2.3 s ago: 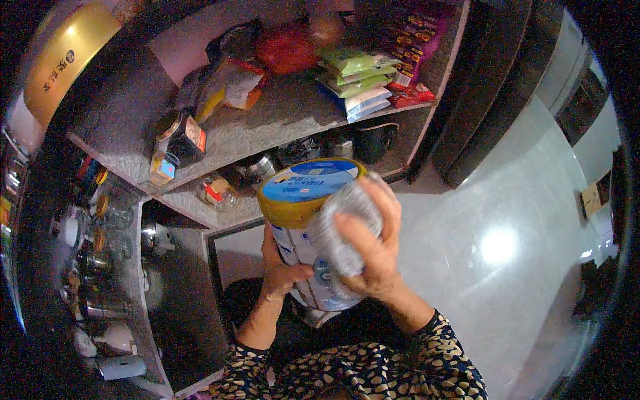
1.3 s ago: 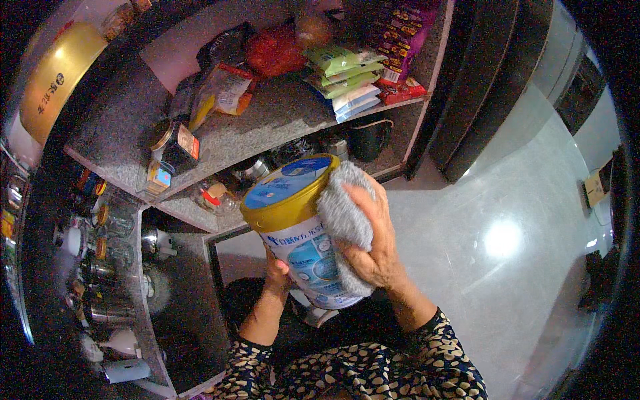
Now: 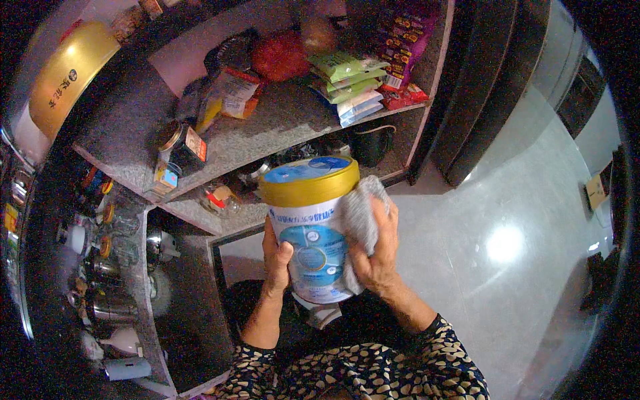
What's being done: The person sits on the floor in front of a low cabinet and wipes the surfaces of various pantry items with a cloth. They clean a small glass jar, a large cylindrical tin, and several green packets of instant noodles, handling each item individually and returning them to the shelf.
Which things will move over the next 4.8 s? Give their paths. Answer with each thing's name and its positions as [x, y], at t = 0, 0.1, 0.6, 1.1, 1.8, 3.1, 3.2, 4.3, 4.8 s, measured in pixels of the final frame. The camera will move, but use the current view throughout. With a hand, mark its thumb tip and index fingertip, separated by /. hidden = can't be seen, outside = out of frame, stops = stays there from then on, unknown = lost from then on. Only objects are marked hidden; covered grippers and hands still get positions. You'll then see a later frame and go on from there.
large white and blue tin with gold lid: [312, 230] [309, 229] [305, 233] [307, 229] [291, 220] [302, 230] [300, 228] [314, 234] [322, 235]
grey cleaning cloth: [364, 220] [343, 230] [350, 202] [362, 203] [357, 220] [347, 200] [348, 200] [357, 227] [379, 189]
left hand: [292, 247]/[282, 207] [297, 257]/[290, 213] [286, 263]/[284, 225] [273, 258]/[288, 225] [244, 250]/[261, 210] [243, 251]/[269, 208] [242, 252]/[268, 208] [294, 269]/[288, 228] [304, 275]/[291, 226]
right hand: [347, 240]/[364, 197] [331, 251]/[328, 223] [341, 218]/[347, 166] [358, 212]/[361, 168] [354, 220]/[361, 190] [354, 210]/[343, 193] [355, 213]/[345, 192] [354, 253]/[350, 218] [373, 216]/[378, 175]

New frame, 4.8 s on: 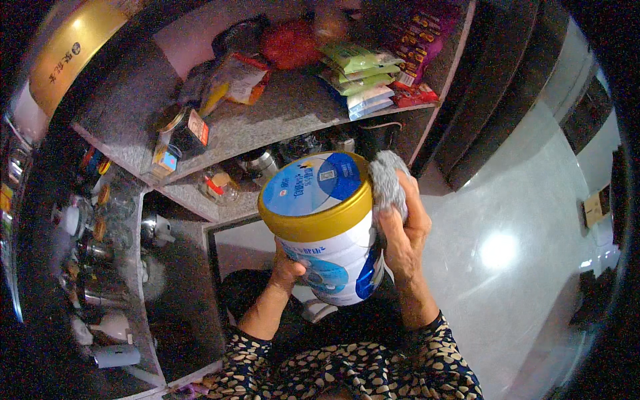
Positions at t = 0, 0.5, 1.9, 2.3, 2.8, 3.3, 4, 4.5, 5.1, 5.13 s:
large white and blue tin with gold lid: [323, 228] [343, 230] [375, 269] [374, 266] [372, 262] [368, 258] [351, 240] [319, 252] [286, 219] [286, 220]
grey cleaning cloth: [388, 186] [426, 224] [410, 232] [404, 263] [363, 285] [408, 259] [421, 194] [392, 211] [362, 228] [362, 230]
left hand: [304, 268]/[291, 216] [325, 288]/[303, 207] [354, 311]/[353, 227] unknown
right hand: [380, 213]/[389, 172] [418, 253]/[419, 216] [403, 260]/[404, 224] [404, 285]/[401, 253] [376, 310]/[362, 280] [407, 282]/[406, 246] [435, 193]/[408, 175] [366, 201]/[344, 200] [362, 257]/[364, 213] [362, 258]/[364, 215]

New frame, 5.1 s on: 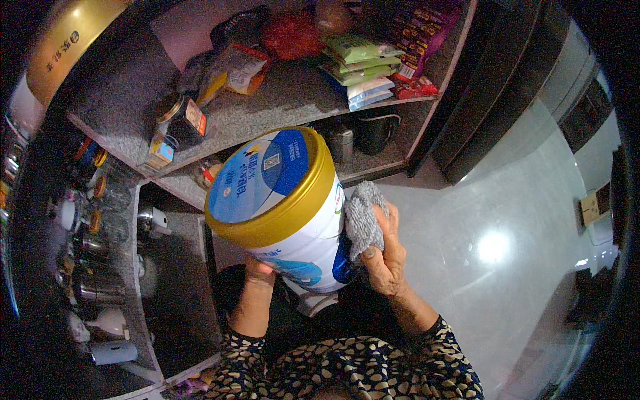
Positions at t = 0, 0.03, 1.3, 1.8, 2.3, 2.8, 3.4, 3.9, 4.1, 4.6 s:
large white and blue tin with gold lid: [284, 210] [284, 211] hidden [272, 212] [281, 209] [255, 169] [239, 104] [224, 101] [228, 98] [229, 93]
grey cleaning cloth: [364, 218] [364, 219] [356, 219] [346, 287] [345, 294] [384, 287] stops
right hand: [363, 249]/[365, 204] [363, 250]/[365, 205] [352, 226]/[355, 211] [346, 271]/[346, 229] [380, 301]/[364, 269] [300, 232]/[319, 149] [266, 150]/[280, 95] [251, 135]/[265, 88] [253, 132]/[265, 87] [251, 127]/[262, 83]

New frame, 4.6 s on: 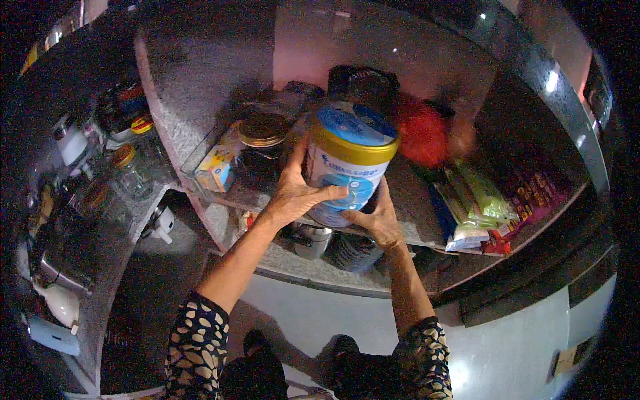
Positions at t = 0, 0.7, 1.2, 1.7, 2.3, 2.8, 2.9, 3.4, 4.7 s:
large white and blue tin with gold lid: [348, 165] [337, 159] [344, 161] stops
grey cleaning cloth: outside outside outside outside outside outside outside outside [387, 282]
green instant noodle packet: [482, 194] [482, 194] [482, 194] [483, 195] [486, 205] [472, 252] [465, 254] [451, 284] [424, 277]
left hand: [345, 195]/[311, 132] [339, 201]/[294, 139] [402, 234]/[388, 202] [457, 211]/[452, 211] [461, 206]/[459, 220] [462, 246]/[461, 239] [458, 253]/[457, 244] [446, 290]/[445, 273] [405, 321]/[405, 279]
right hand: [342, 214]/[371, 166] [332, 210]/[367, 165] [398, 231]/[415, 202] [494, 219]/[475, 226] [497, 228]/[489, 237] [470, 297]/[460, 299] [460, 326]/[455, 317] outside [420, 332]/[444, 299]

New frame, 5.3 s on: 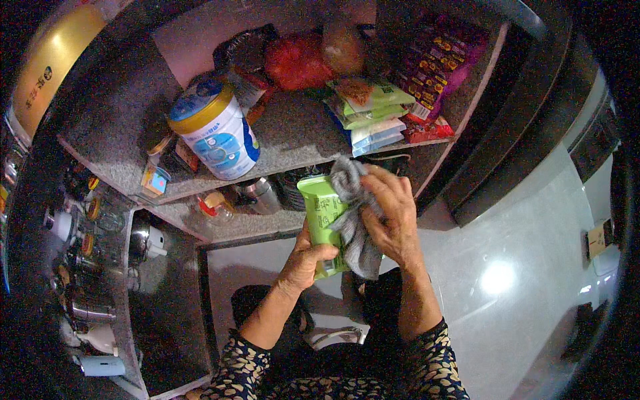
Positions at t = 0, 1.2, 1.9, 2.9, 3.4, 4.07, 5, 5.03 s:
grey cleaning cloth: [355, 215] [330, 272] [334, 211] [375, 186] [295, 232] [307, 254] [329, 203] [324, 208]
green instant noodle packet: [328, 222] [313, 202] [319, 213] [330, 217] [317, 205] [301, 203] [313, 214] [313, 214]
left hand: [332, 252]/[329, 209] [300, 210]/[309, 194] [316, 227]/[316, 203] [322, 239]/[320, 207] [276, 217]/[311, 207] [258, 215]/[295, 196] [282, 220]/[314, 205] [279, 219]/[312, 204]
right hand: [365, 214]/[361, 181] [356, 253]/[343, 231] [339, 234]/[338, 205] [375, 208]/[379, 180] [322, 253]/[304, 232] [325, 272]/[307, 257] [338, 238]/[327, 211] [333, 243]/[321, 217]

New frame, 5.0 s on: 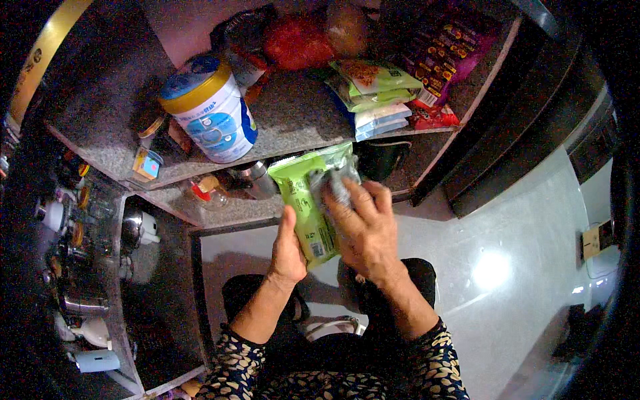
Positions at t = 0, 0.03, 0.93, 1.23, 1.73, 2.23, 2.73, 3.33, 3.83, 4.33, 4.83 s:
grey cleaning cloth: [334, 188] [328, 194] [371, 189] [402, 205] [385, 202] [313, 226] [338, 187] [363, 171] [316, 226] [362, 180] [322, 227]
green instant noodle packet: [315, 200] [315, 200] [315, 197] [336, 204] [341, 187] [311, 188] [322, 211] [337, 220] [336, 197] [315, 203] [304, 186]
left hand: [282, 206]/[315, 190] [278, 204]/[314, 189] [312, 214]/[304, 189] [322, 225]/[320, 193] [316, 204]/[288, 187] [285, 203]/[302, 189] [321, 234]/[324, 202] [334, 242]/[335, 208] [339, 249]/[327, 205] [316, 233]/[313, 194] [293, 217]/[299, 190]
right hand: [341, 226]/[331, 197] [336, 231]/[324, 203] [372, 204]/[372, 184] [395, 203]/[386, 186] [362, 210]/[373, 187] [320, 245]/[313, 221] [339, 218]/[341, 185] [368, 194]/[368, 166] [331, 254]/[311, 224] [354, 206]/[364, 173] [329, 247]/[323, 219]

